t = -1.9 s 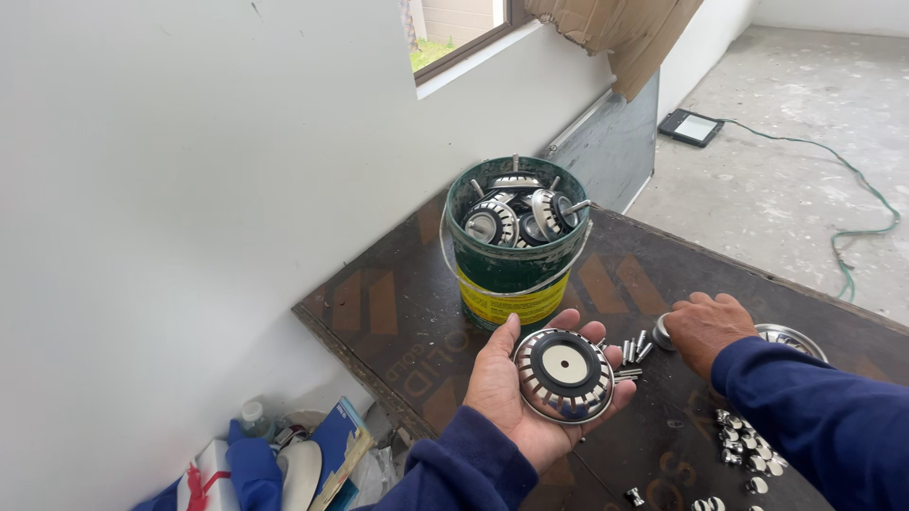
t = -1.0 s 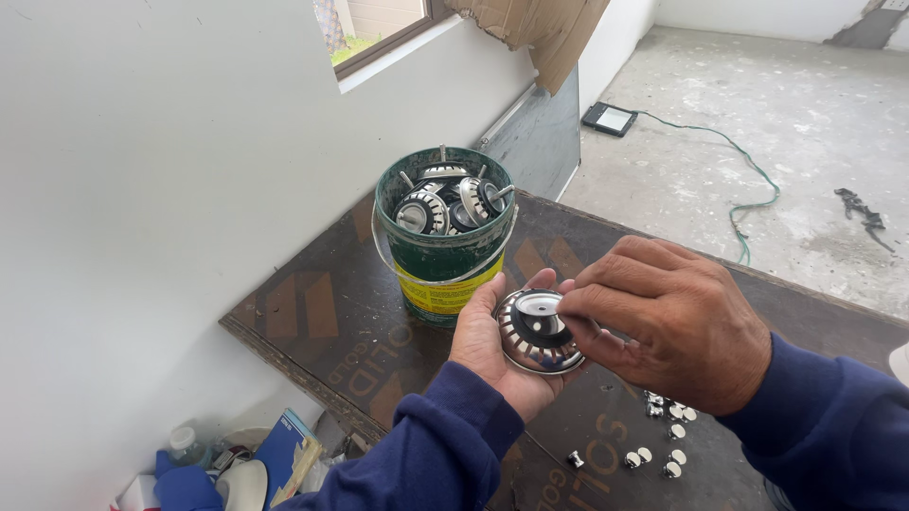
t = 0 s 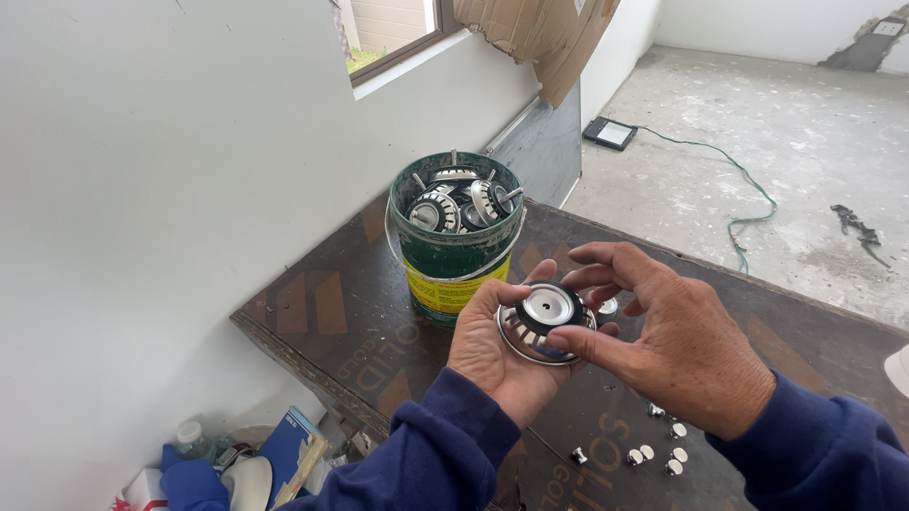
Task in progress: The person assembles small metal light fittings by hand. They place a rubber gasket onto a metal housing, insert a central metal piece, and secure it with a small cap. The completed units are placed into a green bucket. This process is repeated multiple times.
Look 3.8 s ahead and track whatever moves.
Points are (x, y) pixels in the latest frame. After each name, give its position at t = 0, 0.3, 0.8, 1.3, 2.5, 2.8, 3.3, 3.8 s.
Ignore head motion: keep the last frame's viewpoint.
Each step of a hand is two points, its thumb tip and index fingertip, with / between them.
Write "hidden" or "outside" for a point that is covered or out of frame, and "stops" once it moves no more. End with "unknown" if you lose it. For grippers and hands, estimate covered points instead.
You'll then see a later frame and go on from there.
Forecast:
slotted metal housing with black gasket: (544, 324) (545, 326) (550, 325) (556, 324) (520, 338) (511, 335) (486, 340) (515, 337)
round metal washer disc: (547, 305) (548, 306) (553, 310) (560, 311) (521, 325) (510, 322) (487, 327) (515, 326)
small threaded metal pin: hidden hidden hidden hidden hidden hidden (561, 374) (588, 376)
left hand: (525, 291)/(551, 267) (530, 304)/(556, 268) (519, 281)/(554, 262) (539, 285)/(559, 259) (482, 300)/(521, 275) (471, 296)/(510, 272) (442, 308)/(482, 278) (474, 300)/(519, 278)
right hand: (552, 348)/(575, 261) (556, 347)/(577, 257) (560, 361)/(564, 293) (561, 359)/(571, 291) (664, 406)/(663, 385) (636, 414)/(641, 389) (559, 388)/(556, 360) (590, 384)/(600, 380)

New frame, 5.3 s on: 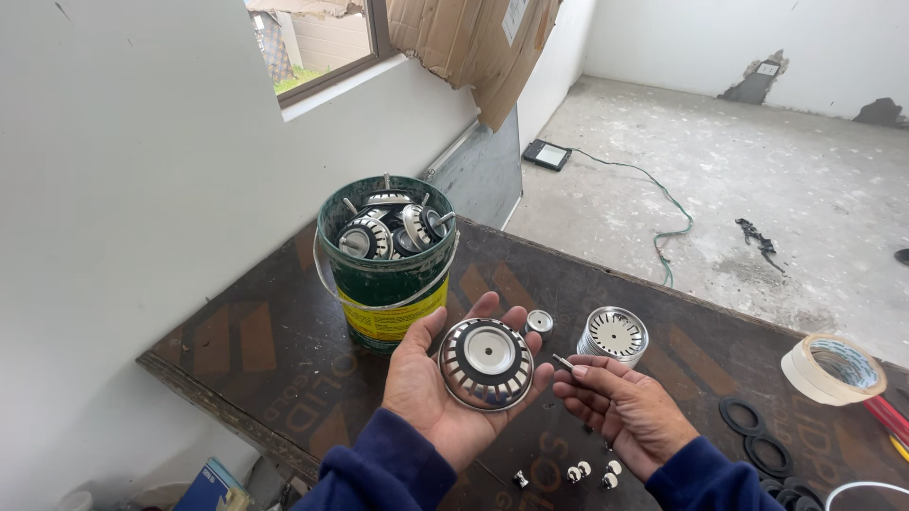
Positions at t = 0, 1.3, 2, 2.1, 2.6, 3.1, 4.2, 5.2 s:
slotted metal housing with black gasket: (486, 363) (493, 371) (595, 299) (593, 291) (533, 335) (512, 328) (554, 349) (552, 351)
round metal washer disc: (489, 351) (504, 365) hidden hidden hidden hidden hidden hidden
small threaded metal pin: (564, 363) (517, 366) (585, 304) (583, 297) (525, 343) (503, 335) hidden hidden
left hand: (441, 319)/(492, 299) (457, 321)/(499, 307) (529, 245)/(541, 189) (512, 277)/(534, 262) (497, 343)/(517, 357) (481, 343)/(496, 358) (514, 349)/(526, 371) (511, 351)/(526, 372)
right hand: (587, 369)/(573, 364) (531, 370)/(524, 359) (580, 347)/(577, 315) (575, 337)/(573, 311) (523, 381)/(518, 353) (595, 451)/(618, 443) (572, 370)/(555, 349) (579, 375)/(578, 349)

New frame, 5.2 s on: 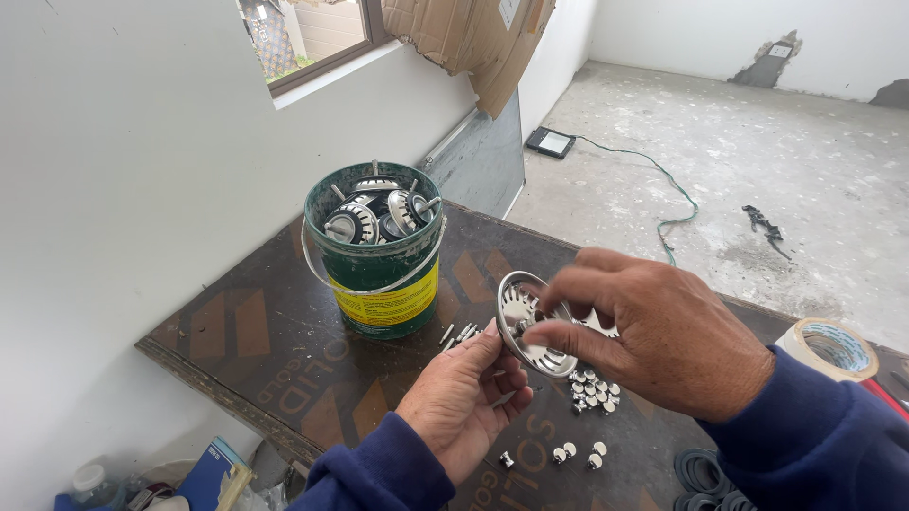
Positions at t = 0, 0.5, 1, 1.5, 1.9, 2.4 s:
left hand: (494, 325)/(509, 345) (486, 321)/(499, 348) (487, 325)/(500, 352) (489, 325)/(502, 354) (493, 319)/(505, 345) (490, 322)/(489, 364)
right hand: (558, 345)/(560, 321) (524, 333)/(513, 291) (536, 336)/(534, 314) (534, 340)/(527, 296) (538, 330)/(535, 311) (530, 341)/(520, 306)

